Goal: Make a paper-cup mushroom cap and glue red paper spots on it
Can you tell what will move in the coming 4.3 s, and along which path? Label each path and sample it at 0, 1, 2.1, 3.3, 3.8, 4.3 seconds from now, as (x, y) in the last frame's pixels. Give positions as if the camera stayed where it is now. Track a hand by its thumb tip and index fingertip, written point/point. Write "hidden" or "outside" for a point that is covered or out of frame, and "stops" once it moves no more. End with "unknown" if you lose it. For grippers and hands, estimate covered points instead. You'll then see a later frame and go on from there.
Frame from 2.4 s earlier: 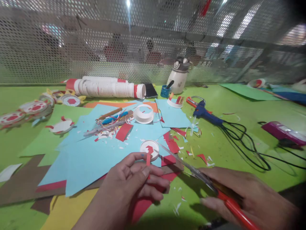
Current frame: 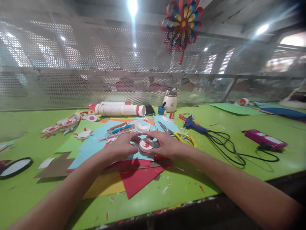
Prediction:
left hand: (139, 151)/(149, 138) (145, 143)/(147, 133) (146, 146)/(152, 136) (142, 150)/(150, 138) (144, 143)/(148, 136) (144, 144)/(143, 136)
right hand: (147, 153)/(141, 135) (148, 151)/(143, 132) (145, 153)/(144, 140) (144, 155)/(144, 146) (144, 151)/(148, 141) (147, 141)/(151, 134)

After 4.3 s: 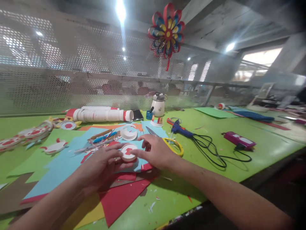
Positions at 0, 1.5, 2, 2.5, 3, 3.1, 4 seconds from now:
white paper-cup cap with red spot: (129, 152) (128, 151) (127, 150) (125, 151) (123, 149) (124, 149) (127, 152)
blue hot glue gun: (180, 129) (177, 127) (181, 118) (200, 107) (155, 136) (156, 139) (154, 140)
right hand: (132, 151)/(138, 142) (179, 131)/(181, 127) (182, 123)/(185, 119) (193, 103)/(192, 103) (153, 141)/(156, 151) (154, 144)/(159, 155) (152, 145)/(161, 156)

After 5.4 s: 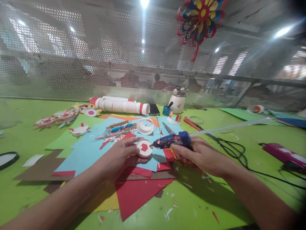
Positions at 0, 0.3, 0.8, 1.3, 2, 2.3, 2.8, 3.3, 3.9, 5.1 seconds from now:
white paper-cup cap with red spot: (144, 148) (145, 148) (145, 148) (145, 149) (145, 150) (145, 150) (143, 147) (142, 145) (144, 146) (148, 157)
blue hot glue gun: (176, 141) (176, 141) (176, 141) (176, 141) (176, 142) (176, 142) (185, 135) (198, 124) (202, 129) (202, 136)
left hand: (143, 150)/(146, 139) (143, 151)/(146, 139) (144, 150)/(146, 140) (144, 150)/(147, 140) (145, 151)/(147, 140) (146, 152)/(148, 140) (143, 149)/(145, 140) (142, 146)/(145, 137) (144, 151)/(147, 139) (158, 164)/(158, 152)
right hand: (172, 145)/(184, 161) (172, 146)/(188, 158) (171, 146)/(188, 158) (172, 147)/(188, 158) (172, 147)/(188, 161) (171, 148)/(189, 160) (180, 139)/(190, 154) (190, 125)/(193, 130) (200, 128)/(199, 124) (151, 158)/(155, 163)

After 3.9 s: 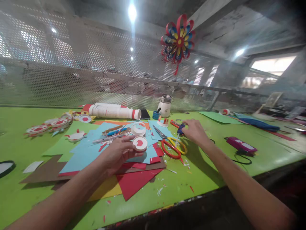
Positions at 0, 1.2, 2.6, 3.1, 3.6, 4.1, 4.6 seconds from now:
white paper-cup cap with red spot: (140, 144) (143, 152) (145, 149) stops
left hand: (140, 147)/(142, 138) (151, 154)/(150, 148) (146, 151)/(148, 146) stops
right hand: (182, 128)/(181, 125) (145, 153)/(149, 157) (151, 144)/(151, 146) (152, 147)/(150, 148) (151, 146)/(151, 146) (151, 147)/(149, 148) (151, 147)/(148, 148)

